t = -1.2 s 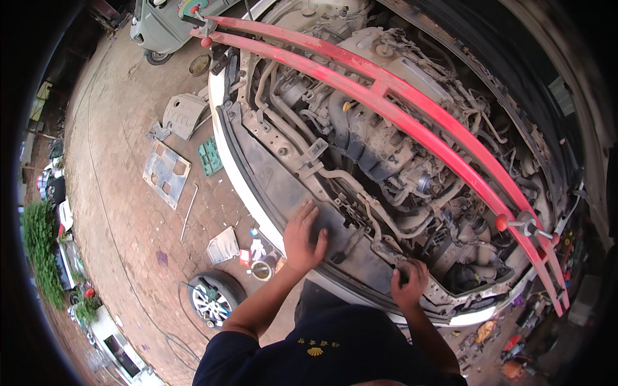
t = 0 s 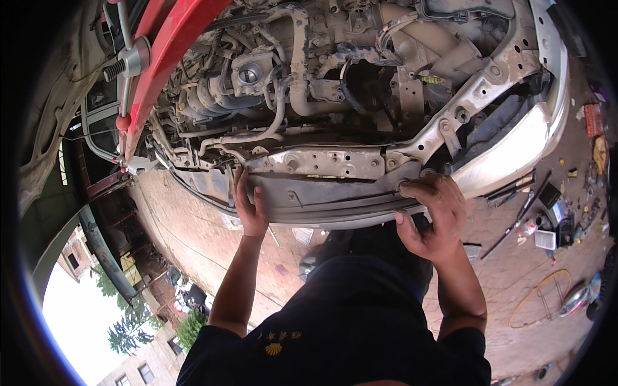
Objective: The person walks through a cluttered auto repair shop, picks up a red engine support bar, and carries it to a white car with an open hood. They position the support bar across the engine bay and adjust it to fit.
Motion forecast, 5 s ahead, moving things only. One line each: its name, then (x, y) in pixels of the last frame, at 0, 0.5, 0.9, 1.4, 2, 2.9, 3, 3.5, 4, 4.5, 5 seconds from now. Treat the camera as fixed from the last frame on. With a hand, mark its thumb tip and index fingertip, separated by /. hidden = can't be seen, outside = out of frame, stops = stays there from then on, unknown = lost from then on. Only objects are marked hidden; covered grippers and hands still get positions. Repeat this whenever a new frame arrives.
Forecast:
left hand: (257, 186)/(244, 170) (259, 187)/(246, 171) (257, 187)/(244, 171) (258, 187)/(244, 172) (261, 187)/(248, 169) (265, 194)/(246, 181) (263, 197)/(243, 183) (195, 233)/(183, 218) unknown
right hand: (398, 209)/(408, 187) (411, 203)/(419, 182) (412, 206)/(420, 185) (412, 207)/(417, 188) (417, 198)/(421, 184) (438, 163)/(437, 150) (441, 162)/(439, 149) (434, 160)/(432, 147) (428, 174)/(426, 161) (486, 211)/(485, 185) (491, 177)/(489, 144)

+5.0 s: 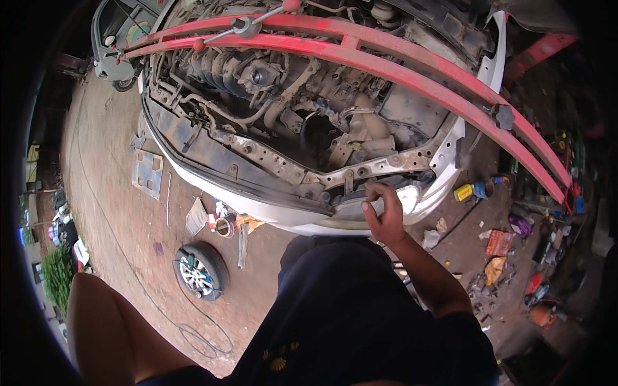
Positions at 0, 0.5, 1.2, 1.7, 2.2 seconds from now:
left hand: outside (242, 360)/(268, 382) (217, 360)/(234, 373) (195, 360)/(211, 375) (60, 154)/(66, 118)
right hand: (364, 205)/(369, 186) (352, 180)/(354, 161) (334, 191)/(336, 172) (327, 194)/(331, 176) (443, 157)/(439, 142)

